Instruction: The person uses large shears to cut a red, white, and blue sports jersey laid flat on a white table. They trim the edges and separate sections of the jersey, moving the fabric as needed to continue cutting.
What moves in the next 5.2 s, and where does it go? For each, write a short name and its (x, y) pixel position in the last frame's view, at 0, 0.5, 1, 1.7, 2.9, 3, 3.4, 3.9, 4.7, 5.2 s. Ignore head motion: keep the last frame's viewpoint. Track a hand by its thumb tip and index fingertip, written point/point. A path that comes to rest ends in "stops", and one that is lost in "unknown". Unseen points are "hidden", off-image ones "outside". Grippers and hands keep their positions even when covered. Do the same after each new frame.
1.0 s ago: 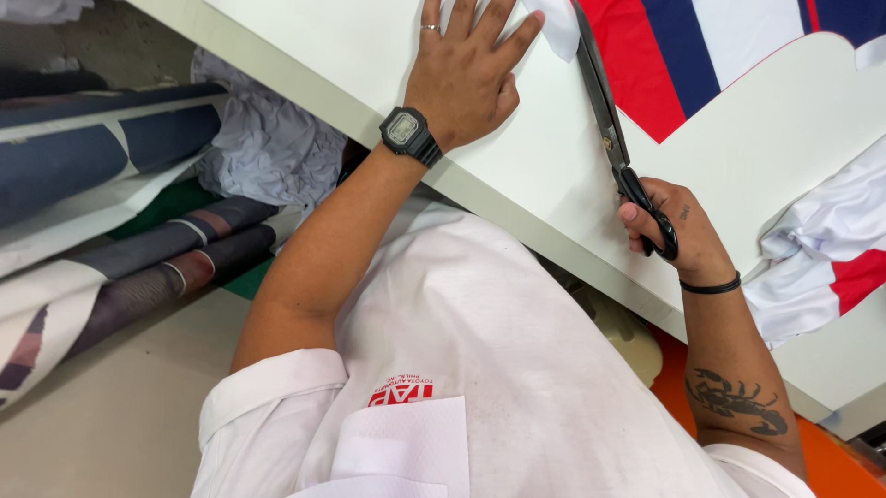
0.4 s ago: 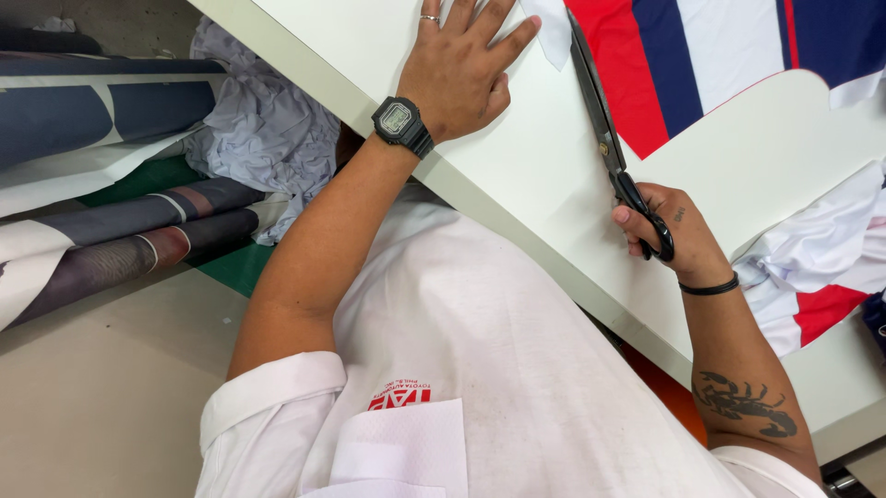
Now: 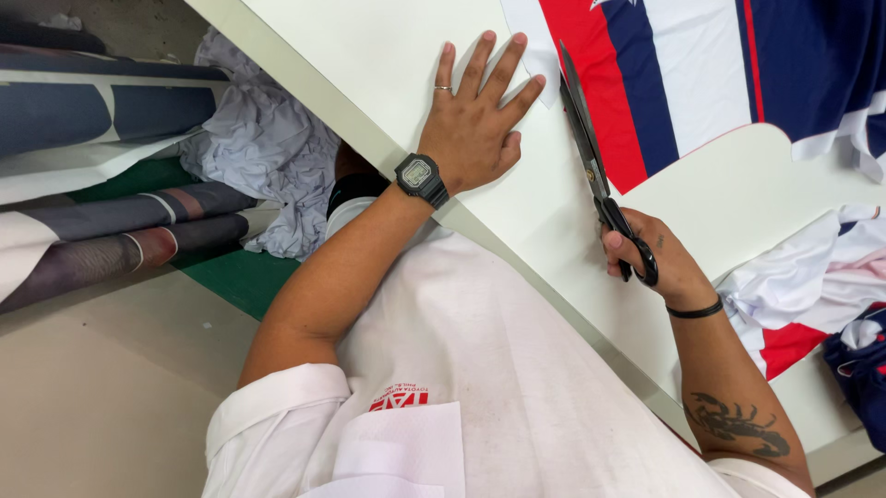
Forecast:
large black shears: (595, 180) (585, 150) (593, 152) (584, 129) (758, 8) (714, 50) (635, 219) (495, 213) (457, 144) (456, 142)
red, white and blue jersey panel: (741, 66) (741, 66) (741, 66) (741, 66) outside outside (695, 63) (581, 91) stops
small white fabric strip: (534, 48) (534, 48) (534, 48) (534, 48) (534, 48) (534, 48) (534, 48) (534, 48) (451, 68) (450, 69)
left hand: (512, 132)/(540, 76) (511, 133)/(536, 77) (511, 133)/(537, 76) (510, 137)/(534, 83) outside outside (515, 35)/outside (436, 123)/(429, 73) (432, 119)/(423, 70) (429, 114)/(420, 64)
right hand: (605, 230)/(610, 246) (593, 206)/(606, 224) (597, 206)/(614, 220) (593, 179)/(606, 200) (701, 92)/(773, 59) (662, 113)/(737, 91) (583, 270)/(638, 248) (505, 281)/(503, 277) (453, 212)/(460, 220) (454, 202)/(460, 215)

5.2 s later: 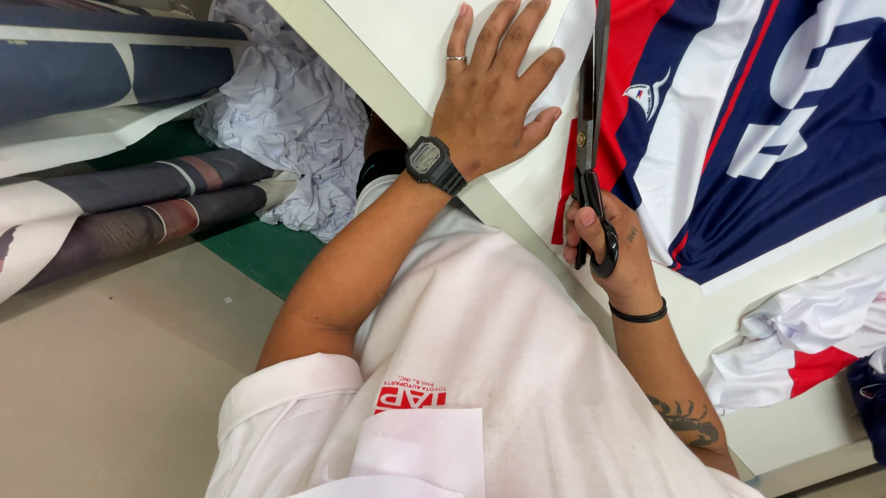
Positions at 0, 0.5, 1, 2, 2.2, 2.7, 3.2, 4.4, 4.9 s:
large black shears: (586, 141) (610, 150) (640, 141) (672, 127) (678, 121) (674, 118) (691, 162) (815, 79) (444, 185)
red, white and blue jersey panel: (761, 111) (761, 111) (761, 111) (761, 111) (761, 111) (761, 111) (761, 111) (673, 23) (635, 7)
small white fabric strip: (570, 58) (573, 46) (581, 42) (580, 48) (582, 46) (583, 46) (138, 113) hidden hidden
left hand: (553, 108)/(556, 53) (554, 114)/(555, 62) (560, 112)/(561, 59) (561, 116)/(561, 68) (559, 116)/(562, 68) (558, 118)/(559, 71) (271, 151)/(229, 122) unknown
right hand: (584, 209)/(570, 219) (608, 210)/(602, 227) (641, 205)/(643, 221) (681, 190)/(697, 201) (689, 187)/(710, 198) (687, 185)/(708, 197) (647, 213)/(714, 190) (686, 163)/(748, 167) (405, 250)/(420, 237)

